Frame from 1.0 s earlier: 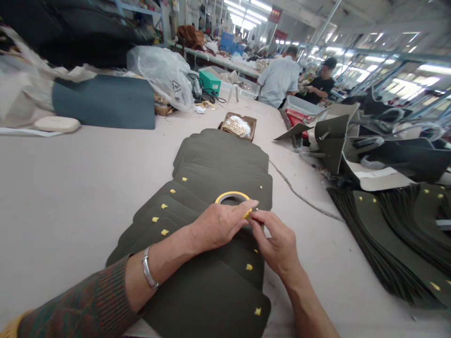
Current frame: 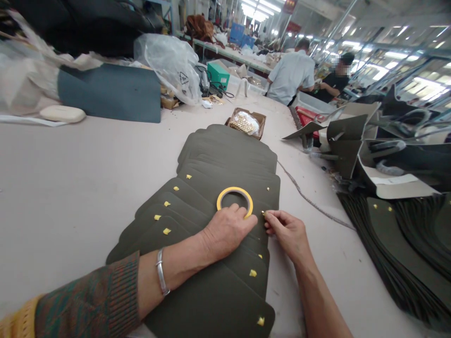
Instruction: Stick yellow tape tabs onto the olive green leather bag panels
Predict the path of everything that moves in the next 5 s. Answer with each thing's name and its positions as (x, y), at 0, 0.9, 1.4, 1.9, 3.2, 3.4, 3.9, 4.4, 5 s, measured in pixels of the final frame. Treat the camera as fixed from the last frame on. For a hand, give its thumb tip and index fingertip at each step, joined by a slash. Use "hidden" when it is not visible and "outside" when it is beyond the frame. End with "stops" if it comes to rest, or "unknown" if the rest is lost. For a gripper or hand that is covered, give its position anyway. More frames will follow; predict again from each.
yellow tape roll: (235, 203) hidden hidden (247, 206) (236, 194) (236, 193) (236, 193) (236, 197) (242, 201)
right hand: (266, 214)/(264, 215) (263, 215)/(260, 216) (258, 217)/(257, 217) (270, 222)/(265, 218) (273, 214)/(271, 217) (269, 215)/(267, 218) (273, 215)/(273, 211) (265, 220)/(263, 221) (268, 219)/(261, 214)

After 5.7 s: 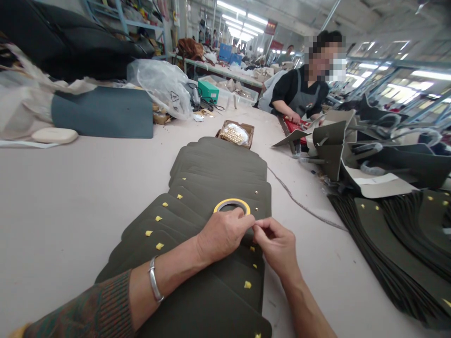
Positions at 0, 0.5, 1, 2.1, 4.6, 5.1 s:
yellow tape roll: (232, 210) (231, 208) (229, 210) (226, 200) hidden hidden
left hand: (248, 225)/(247, 229) (244, 228)/(242, 231) (241, 229)/(241, 232) (236, 217)/(238, 218) unknown
right hand: (256, 227)/(254, 231) (259, 210)/(257, 212) (257, 208)/(257, 204) (260, 216)/(258, 216) unknown

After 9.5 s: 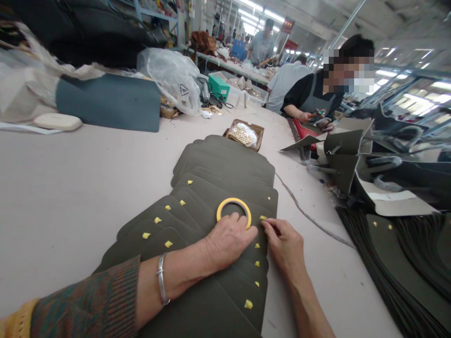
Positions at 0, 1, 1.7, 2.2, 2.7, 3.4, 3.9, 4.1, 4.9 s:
yellow tape roll: (234, 214) (242, 212) (249, 222) (237, 211) (237, 212) (237, 213) (242, 211) stops
left hand: (246, 233)/(247, 237) (256, 232)/(265, 217) (262, 242)/(259, 244) (249, 234)/(247, 236) (248, 235)/(247, 238) (249, 232)/(249, 233) (257, 232)/(269, 214) (256, 232)/(265, 219) (257, 233)/(255, 236)
right hand: (266, 222)/(264, 224) (264, 234)/(258, 229) (270, 228)/(270, 232) (269, 225)/(266, 229) (269, 221)/(270, 218) (267, 228)/(264, 232) (266, 234)/(263, 227) (263, 232)/(259, 233) (279, 217)/(275, 218)

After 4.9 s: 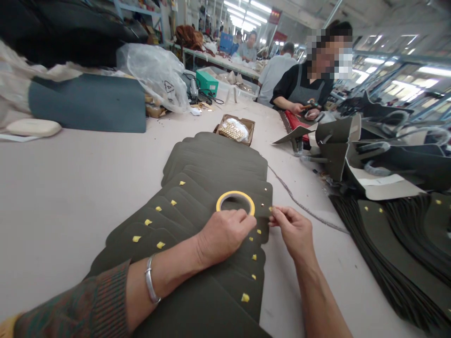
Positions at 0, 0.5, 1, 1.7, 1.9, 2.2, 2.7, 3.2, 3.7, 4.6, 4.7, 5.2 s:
yellow tape roll: (235, 205) (231, 204) (229, 205) (234, 202) (234, 202) (234, 205) (232, 206) (237, 203) (230, 196) (230, 200) stops
left hand: (250, 227)/(248, 230) (244, 224)/(242, 226) (243, 222)/(243, 225) (245, 220)/(247, 222) (248, 221)/(258, 210) (249, 223)/(258, 206) (248, 221)/(248, 225) (252, 222)/(250, 226) (243, 213)/(244, 213) (244, 220)/(244, 219) (244, 220)/(244, 219) (247, 217)/(247, 218)
right hand: (271, 210)/(268, 210) (263, 204)/(265, 199) (268, 202)/(269, 204) (259, 218)/(260, 225) (263, 219)/(258, 217) (257, 225)/(251, 222) (259, 226)/(255, 229) (263, 214)/(262, 217) (271, 214)/(270, 216) (263, 227)/(263, 221) (265, 227)/(268, 223) (262, 227)/(260, 230)

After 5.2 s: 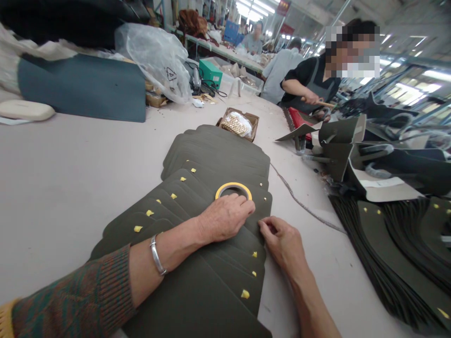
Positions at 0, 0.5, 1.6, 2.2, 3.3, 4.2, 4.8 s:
left hand: (249, 214)/(248, 215) (256, 221)/(268, 202) (249, 215)/(247, 216) (243, 214)/(242, 216) (241, 209)/(246, 210) (248, 212)/(249, 215) (242, 214)/(241, 216)
right hand: (263, 224)/(260, 227) (268, 222)/(264, 214) (270, 207)/(267, 210) (263, 203)/(266, 200) (264, 212)/(260, 211) (259, 218)/(254, 220) (260, 212)/(258, 216)

